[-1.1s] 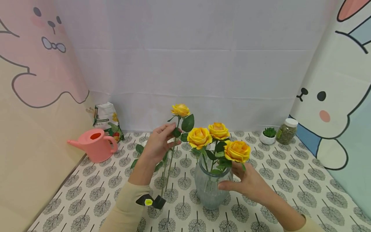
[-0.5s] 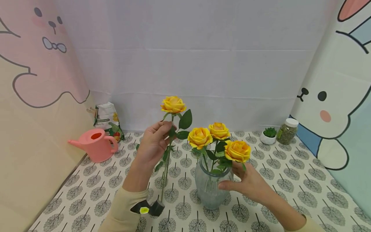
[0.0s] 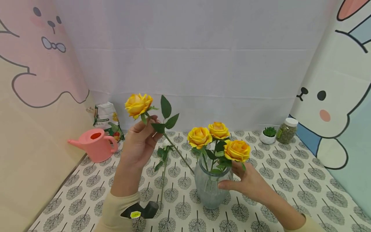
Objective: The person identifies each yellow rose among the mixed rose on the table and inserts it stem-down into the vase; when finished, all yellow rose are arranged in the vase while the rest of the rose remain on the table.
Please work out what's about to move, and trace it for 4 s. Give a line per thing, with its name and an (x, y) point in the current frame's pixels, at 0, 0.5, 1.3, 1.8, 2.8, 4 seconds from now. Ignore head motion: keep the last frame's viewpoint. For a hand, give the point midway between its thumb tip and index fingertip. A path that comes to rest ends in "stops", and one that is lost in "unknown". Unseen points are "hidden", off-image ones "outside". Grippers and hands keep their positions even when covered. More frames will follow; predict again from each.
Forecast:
yellow rose: (139, 106) (82, 108) (140, 123) (164, 125) (189, 129) (203, 143)
left hand: (152, 122) (110, 115) (158, 129) (175, 133) (198, 139) (203, 153)

